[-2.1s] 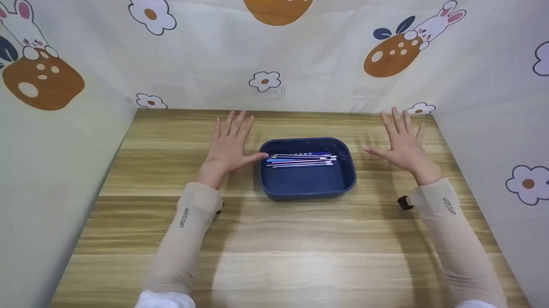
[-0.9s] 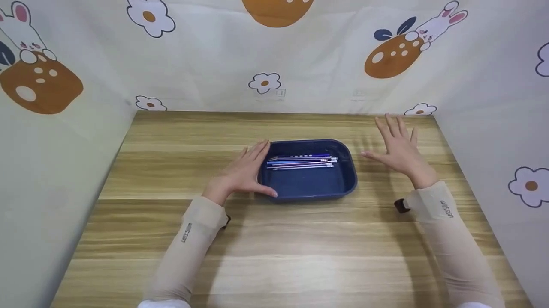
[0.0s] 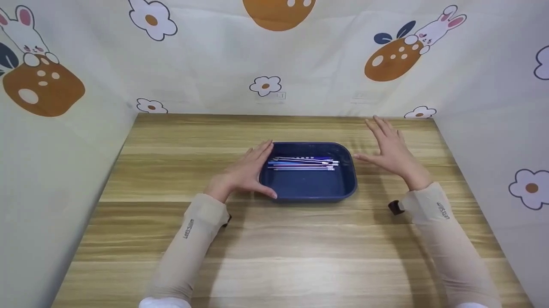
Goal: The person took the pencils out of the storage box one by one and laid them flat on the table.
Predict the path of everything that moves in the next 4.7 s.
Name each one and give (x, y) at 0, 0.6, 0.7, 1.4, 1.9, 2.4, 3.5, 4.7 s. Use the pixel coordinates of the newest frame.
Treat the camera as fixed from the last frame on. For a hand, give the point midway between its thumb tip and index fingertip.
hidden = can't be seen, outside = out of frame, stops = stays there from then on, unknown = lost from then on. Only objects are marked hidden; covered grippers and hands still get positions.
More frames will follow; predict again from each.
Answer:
right hand: (357, 141) (345, 143) (343, 143) (333, 151) (327, 158) (317, 163) (307, 173) (300, 175)

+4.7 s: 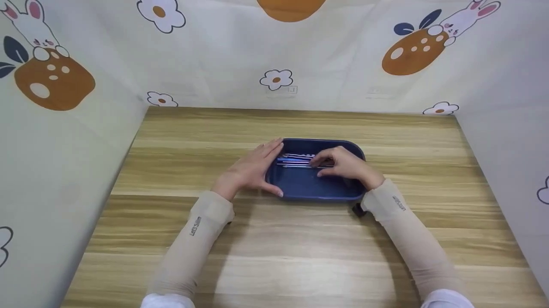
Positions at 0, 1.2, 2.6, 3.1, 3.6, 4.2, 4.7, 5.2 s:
teal pencil: (312, 167) (314, 169) (313, 175) (314, 174) (314, 174) (318, 172) (326, 171) (340, 172)
right hand: (310, 173) (309, 173) (313, 176) (313, 176) (314, 175) (318, 174) (327, 173) (341, 174)

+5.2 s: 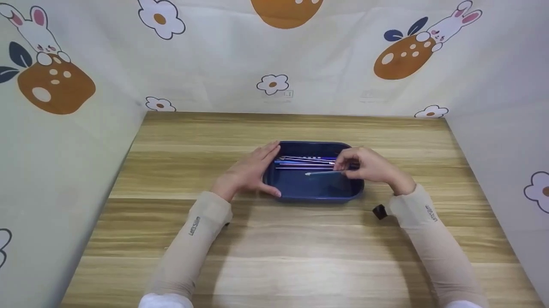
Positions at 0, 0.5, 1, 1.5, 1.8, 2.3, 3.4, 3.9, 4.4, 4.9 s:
teal pencil: (335, 172) (349, 171) (360, 170) (369, 171) (373, 171) (376, 171) (389, 175) (396, 181) (401, 187) (399, 194)
right hand: (337, 175) (350, 175) (360, 174) (370, 175) (374, 175) (377, 175) (390, 180) (399, 186) (403, 191) (398, 197)

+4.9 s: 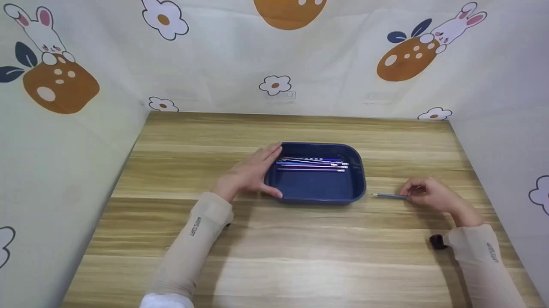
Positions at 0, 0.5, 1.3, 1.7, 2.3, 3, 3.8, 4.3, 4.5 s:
right hand: (400, 200) (397, 202) (397, 197) (399, 194) (399, 192) (396, 191) (392, 188) (389, 188) (387, 187)

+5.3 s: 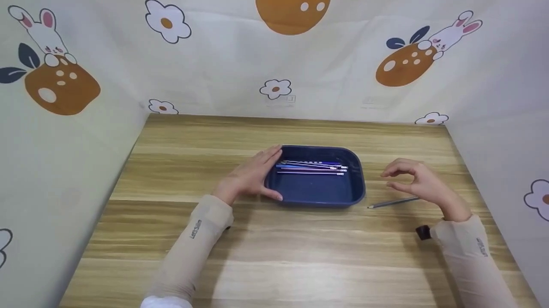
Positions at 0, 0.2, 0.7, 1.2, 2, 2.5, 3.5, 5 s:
right hand: (382, 184) (378, 183) (372, 181) (367, 179) (352, 178) (342, 176) (319, 177) (312, 180)

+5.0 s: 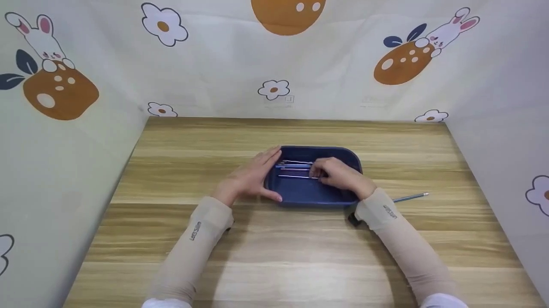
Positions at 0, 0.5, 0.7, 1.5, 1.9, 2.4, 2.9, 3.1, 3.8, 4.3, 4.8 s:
purple striped pencil: (311, 177) (312, 182) (312, 182) (315, 178) (322, 176) (328, 172) (352, 173) (363, 173) (391, 176) (393, 185) (394, 186)
right hand: (312, 180) (312, 184) (312, 184) (317, 180) (325, 178) (335, 176) (360, 178) (369, 178) (400, 184) (401, 190) (394, 188)

